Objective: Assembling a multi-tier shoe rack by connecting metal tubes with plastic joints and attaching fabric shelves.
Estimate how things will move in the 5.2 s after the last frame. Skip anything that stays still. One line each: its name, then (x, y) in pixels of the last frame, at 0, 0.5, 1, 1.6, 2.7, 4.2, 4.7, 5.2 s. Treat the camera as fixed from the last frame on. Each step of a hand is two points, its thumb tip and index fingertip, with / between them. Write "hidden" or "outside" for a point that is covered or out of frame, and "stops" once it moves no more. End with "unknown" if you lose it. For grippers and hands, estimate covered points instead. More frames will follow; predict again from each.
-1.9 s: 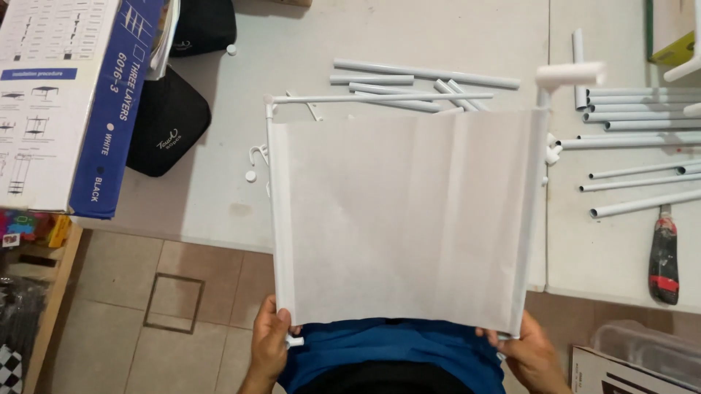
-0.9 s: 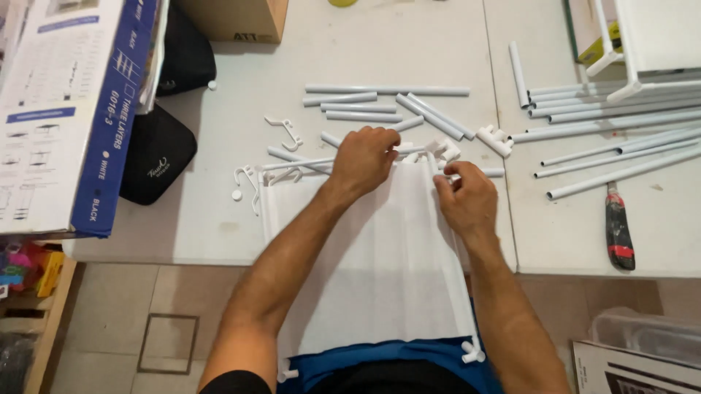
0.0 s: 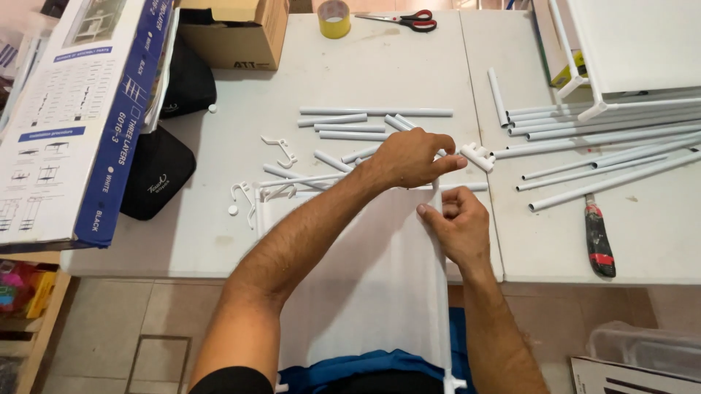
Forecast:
white fabric shelf panel with tube frame: (359, 279) (373, 278) (379, 283) (379, 284) (350, 278) (358, 290) (350, 291) (341, 246)
left hand: (464, 160)/(449, 156) (417, 179)/(419, 171) (434, 166)/(436, 166) (452, 183)/(446, 189) (415, 187)/(426, 188) (443, 212)/(449, 215) (428, 201)/(411, 195) (320, 140)/(311, 151)
right hand: (424, 207)/(437, 200) (461, 204)/(472, 173) (493, 189)/(489, 178) (521, 186)/(520, 177) (485, 195)/(483, 188) (534, 215)/(467, 168) (483, 200)/(479, 178) (428, 273)/(428, 267)

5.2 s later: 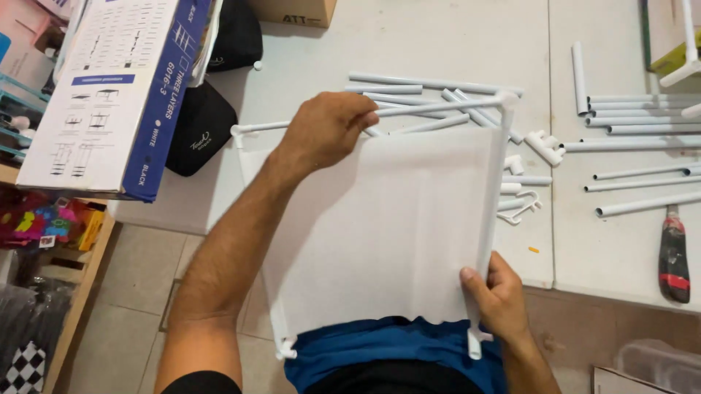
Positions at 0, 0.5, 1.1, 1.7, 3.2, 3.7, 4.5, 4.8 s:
white fabric shelf panel with tube frame: (378, 230) (477, 172) (519, 94) (427, 208) (461, 158) (496, 141) (468, 92) (478, 93)
left hand: (370, 115)/(358, 126) (347, 47)/(354, 72) (352, 197)/(360, 192) (275, 215)/(278, 206) (314, 219)/(315, 229) (304, 223)/(313, 233) (286, 194)/(299, 205) (296, 196)/(310, 195)
right hand: (466, 269)/(466, 262) (563, 290)/(553, 259) (595, 223)/(612, 199) (563, 236)/(581, 275) (595, 224)/(586, 204) (606, 260)/(600, 261) (628, 241)/(598, 245) (611, 238)/(601, 221)

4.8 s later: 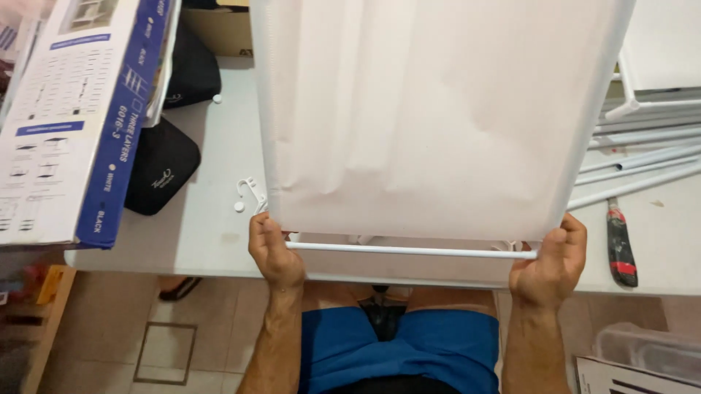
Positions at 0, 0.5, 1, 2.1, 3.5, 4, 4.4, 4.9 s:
white fabric shelf panel with tube frame: (427, 109) (405, 200) (322, 289) (371, 297) (375, 286) (365, 289) (361, 292) (309, 277)
left hand: (266, 221)/(280, 219) (212, 197)/(215, 209) (213, 207)/(202, 216) (259, 210)/(242, 218) (244, 192)/(255, 188) (219, 205)/(236, 201) (210, 209)/(226, 204) (163, 223)/(177, 228)
right hand: (562, 231)/(553, 215) (530, 289)/(513, 257) (483, 327)/(471, 314) (544, 223)/(490, 195) (490, 205)/(512, 176) (460, 208)/(488, 174) (457, 205)/(483, 171) (515, 231)/(523, 212)

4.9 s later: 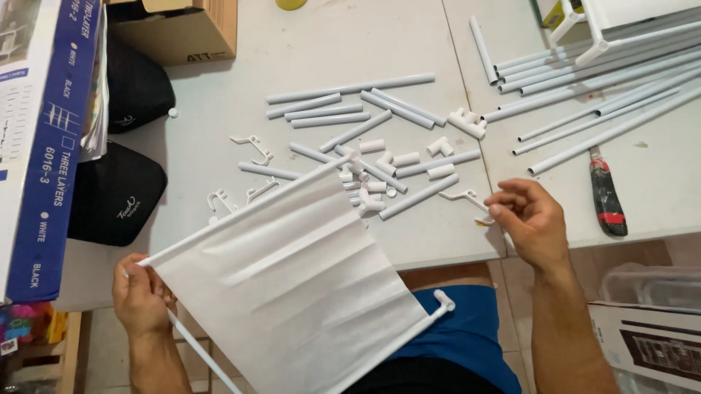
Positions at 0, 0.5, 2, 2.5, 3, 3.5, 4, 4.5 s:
white fabric shelf panel with tube frame: (296, 285) (299, 291) (248, 378) outside (225, 296) (341, 257) (349, 253) (356, 258)
left hand: (131, 260)/(148, 262) (172, 269)/(148, 267) outside/(61, 386) (79, 358)/(97, 315) (77, 331)/(60, 308) (247, 245)/(251, 239) (252, 239)/(254, 231) (254, 242)/(261, 235)
right hand: (492, 208)/(498, 186) (486, 237)/(487, 226) unknown

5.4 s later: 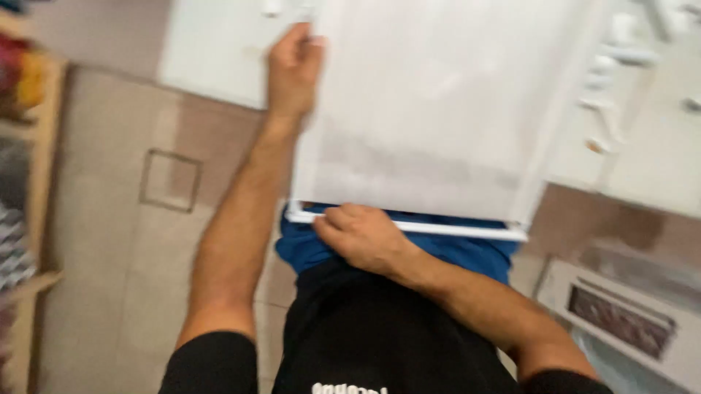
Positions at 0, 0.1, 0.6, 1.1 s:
white fabric shelf panel with tube frame: (438, 98) (427, 96) (440, 123) (457, 135)
thin white metal tube: (416, 228) (415, 223) (458, 233) outside
left hand: (318, 42)/(323, 47) (317, 40)/(321, 41) outside outside
right hand: (328, 236)/(321, 224) (330, 230)/(324, 222) (366, 231)/(351, 217) (513, 136)/(511, 109)

